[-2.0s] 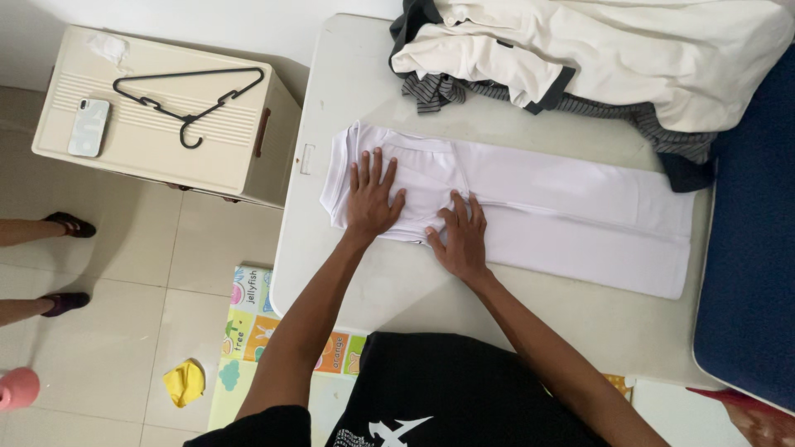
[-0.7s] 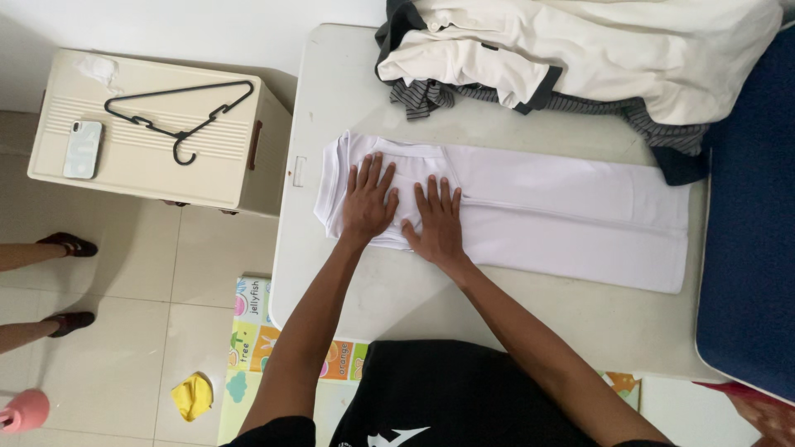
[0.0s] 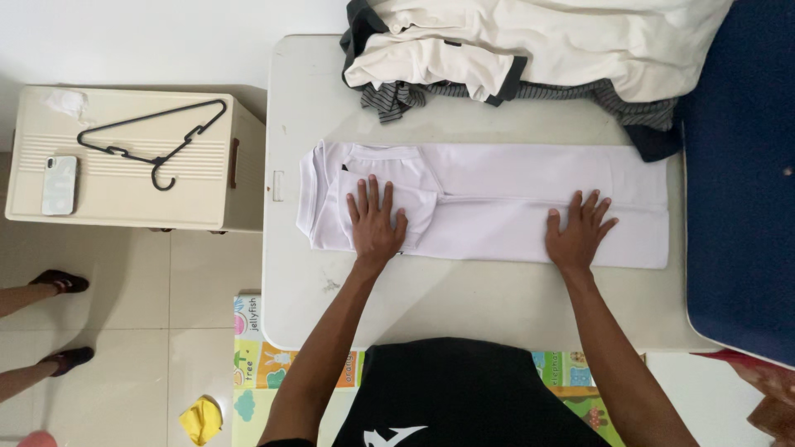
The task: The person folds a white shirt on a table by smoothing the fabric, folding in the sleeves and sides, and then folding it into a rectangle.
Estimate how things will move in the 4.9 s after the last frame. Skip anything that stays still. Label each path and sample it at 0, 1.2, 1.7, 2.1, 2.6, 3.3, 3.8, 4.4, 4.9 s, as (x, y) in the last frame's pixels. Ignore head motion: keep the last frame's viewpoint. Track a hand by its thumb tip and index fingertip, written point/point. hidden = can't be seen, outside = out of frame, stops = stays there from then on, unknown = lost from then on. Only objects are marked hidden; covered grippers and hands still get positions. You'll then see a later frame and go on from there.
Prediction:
white shirt: (484, 202) (484, 202) (482, 203) (482, 207) (483, 206) (425, 207) (420, 208) (411, 202) (394, 202)
left hand: (402, 211)/(388, 184) (399, 218)/(385, 190) (400, 219)/(385, 191) (399, 220)/(385, 192) (398, 219)/(385, 192) (455, 195)/(463, 195) (455, 197)/(438, 213) (409, 183)/(406, 179) (332, 181)/(326, 176)
right hand: (553, 213)/(580, 194) (617, 205)/(626, 197) (644, 195)/(656, 196) (639, 193)/(658, 192) (623, 196)/(640, 186) (475, 200)/(484, 182) (475, 216)/(467, 201) (535, 202)/(535, 196) (485, 206)/(502, 185)

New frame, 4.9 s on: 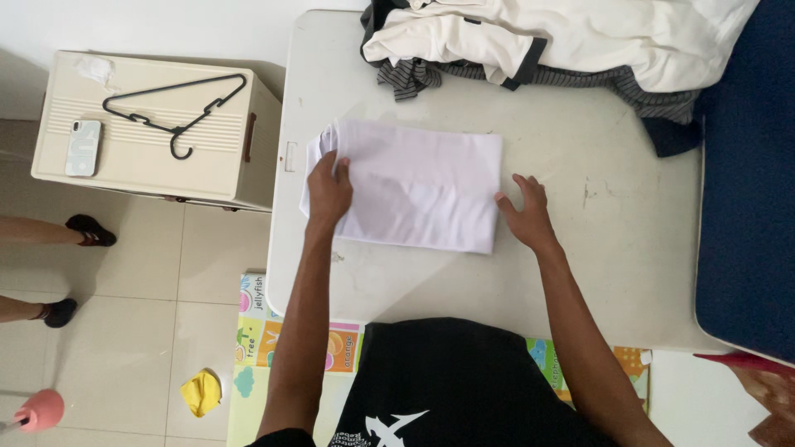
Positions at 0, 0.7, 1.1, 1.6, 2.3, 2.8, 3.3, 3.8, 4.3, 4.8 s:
left hand: (345, 160)/(340, 155) (327, 160)/(320, 167) (320, 162)/(309, 163) (315, 213)/(304, 217) (318, 218)/(313, 221) (315, 218)/(309, 215) (331, 216)/(317, 200) (397, 213)/(383, 185) (403, 216)/(400, 189) (368, 187)/(343, 159)
right hand: (497, 197)/(516, 177) (493, 201)/(512, 182) (490, 205)/(509, 184) (482, 210)/(500, 190) (460, 223)/(492, 192) (458, 224)/(491, 191) (457, 224)/(489, 191) (450, 222)/(478, 186) (406, 227)/(420, 186) (404, 226)/(423, 186)

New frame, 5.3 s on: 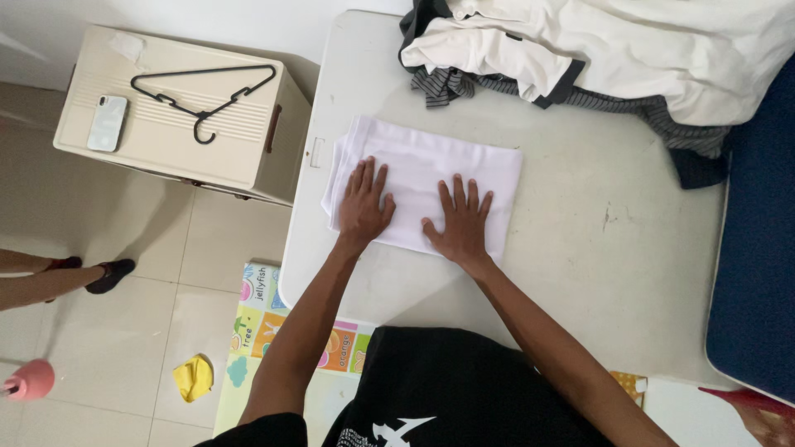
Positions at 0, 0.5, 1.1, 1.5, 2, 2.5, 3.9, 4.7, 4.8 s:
white shirt: (424, 189) (424, 189) (424, 189) (424, 189) (424, 189) (422, 196) (522, 210) (547, 206) (545, 208)
left hand: (388, 195)/(382, 166) (428, 193)/(428, 166) (404, 167)/(391, 140) (400, 157)/(374, 121) (403, 177)/(392, 152) (405, 184)/(398, 159) (493, 209)/(480, 178) (495, 194)/(492, 169) (510, 197)/(510, 170)
right hand: (425, 225)/(443, 186) (426, 226)/(442, 185) (430, 192)/(448, 169) (437, 183)/(464, 151) (441, 181)/(463, 149) (443, 189)/(459, 164) (535, 211)/(552, 185) (533, 201)/(558, 182) (530, 198)/(556, 180)

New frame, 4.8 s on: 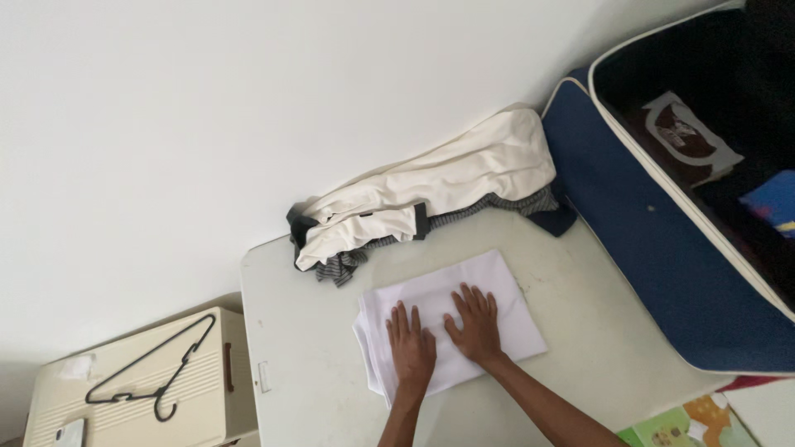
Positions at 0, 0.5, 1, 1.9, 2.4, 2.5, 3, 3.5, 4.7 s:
white shirt: (448, 327) (441, 324) (439, 312) (439, 301) (435, 304) (430, 304) (404, 315) (400, 318) (393, 318)
left hand: (429, 327)/(416, 307) (417, 339)/(404, 319) (412, 329)/(398, 308) (407, 331)/(397, 307) (415, 330)/(402, 307) (416, 332)/(403, 307) (406, 330)/(399, 313) (384, 313)/(382, 325) (392, 316)/(376, 297)
right hand: (446, 318)/(456, 293) (445, 318)/(452, 295) (456, 308)/(464, 284) (499, 280)/(518, 270) (476, 276)/(487, 262) (465, 277)/(476, 262) (406, 301)/(414, 280) (415, 302)/(412, 290) (406, 329)/(401, 296)

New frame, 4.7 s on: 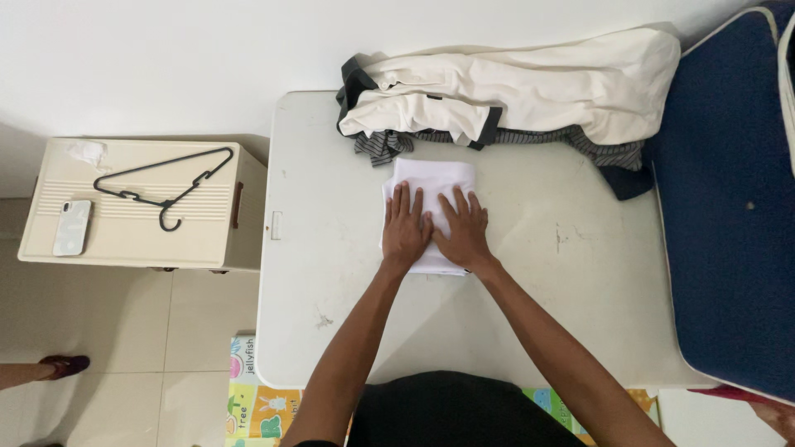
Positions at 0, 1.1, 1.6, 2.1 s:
left hand: (428, 214)/(418, 189) (429, 197)/(420, 175) (428, 242)/(418, 214) (427, 241)/(412, 214)
right hand: (436, 232)/(443, 198) (440, 205)/(447, 179) (432, 225)/(457, 190) (435, 238)/(457, 205)

